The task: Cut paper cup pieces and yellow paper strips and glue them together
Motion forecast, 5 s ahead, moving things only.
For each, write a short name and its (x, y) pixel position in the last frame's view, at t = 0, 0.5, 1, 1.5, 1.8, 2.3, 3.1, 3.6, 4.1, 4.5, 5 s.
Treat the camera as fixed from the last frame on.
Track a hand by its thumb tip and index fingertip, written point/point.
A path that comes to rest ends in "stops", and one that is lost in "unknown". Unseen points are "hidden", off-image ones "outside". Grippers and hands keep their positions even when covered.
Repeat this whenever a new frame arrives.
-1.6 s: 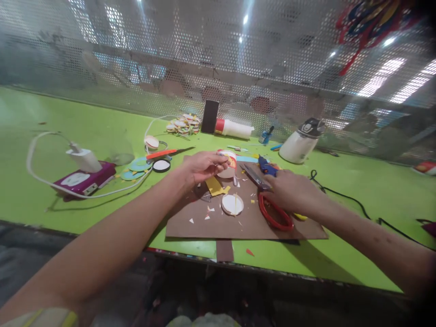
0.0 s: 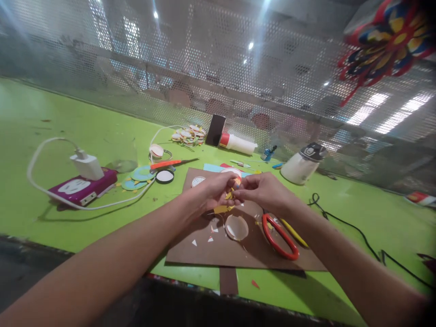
white paper cup disc: (236, 227) (236, 227) (236, 227) (236, 227) (236, 227) (236, 227) (236, 227) (236, 227) (235, 212) (246, 209) (237, 223)
bunch of yellow paper strips: (230, 193) (227, 187) (223, 180) (228, 185) (224, 175) (223, 174) (234, 178) (224, 189) (216, 178) (223, 183) (232, 190)
small yellow paper strip: hidden hidden hidden hidden hidden (236, 204) (249, 204) (256, 206) (238, 227) (254, 218) (242, 233)
left hand: (240, 179)/(241, 186) (233, 167)/(241, 181) (229, 160)/(236, 174) (239, 168)/(242, 177) (233, 158)/(236, 171) (233, 157)/(236, 169) (244, 165)/(247, 178) (247, 185)/(247, 191) (237, 174)/(234, 179) (231, 163)/(233, 166) (253, 184)/(252, 189)
right hand: (234, 192)/(240, 199) (239, 209)/(234, 208) (236, 209)/(231, 207) (233, 208)/(232, 206) (234, 209)/(232, 208) (243, 206)/(243, 210) (253, 202)/(249, 206) (261, 207)/(257, 207) (243, 227)/(241, 235) (264, 209)/(262, 215) (249, 229)/(250, 238)

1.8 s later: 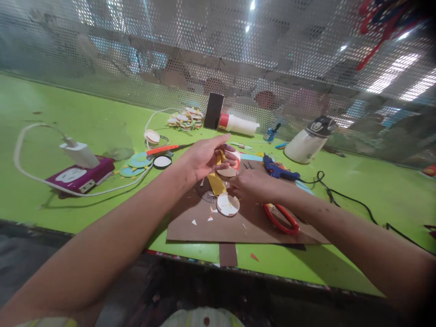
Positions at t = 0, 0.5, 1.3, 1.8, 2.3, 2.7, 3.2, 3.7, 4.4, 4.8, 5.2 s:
white paper cup disc: (228, 204) (228, 204) (228, 204) (228, 204) (233, 191) (243, 188) (235, 203) stops
bunch of yellow paper strips: (221, 156) (220, 155) (231, 158) (222, 170) (213, 160) (220, 165) (229, 171) (239, 187) (235, 202) stops
small yellow paper strip: hidden (235, 184) (247, 184) (254, 185) (236, 206) (252, 197) (241, 212) (252, 205) (240, 207) stops
left hand: (229, 136)/(232, 150) (229, 135)/(232, 148) (241, 142)/(244, 156) (244, 164)/(245, 170) (234, 153)/(231, 158) (227, 142)/(228, 145) (250, 162)/(250, 167) (260, 166)/(258, 178) (251, 164)/(248, 170) (250, 170)/(247, 176) (235, 194)/(227, 193)
right hand: (233, 190)/(231, 189) (242, 186)/(242, 190) (252, 181)/(247, 186) (260, 186)/(256, 186) (241, 206)/(240, 214) (262, 187)/(260, 193) (248, 208)/(248, 216) (256, 201)/(255, 208) (251, 198)/(247, 203) (259, 192)/(253, 197) (252, 199)/(245, 197)

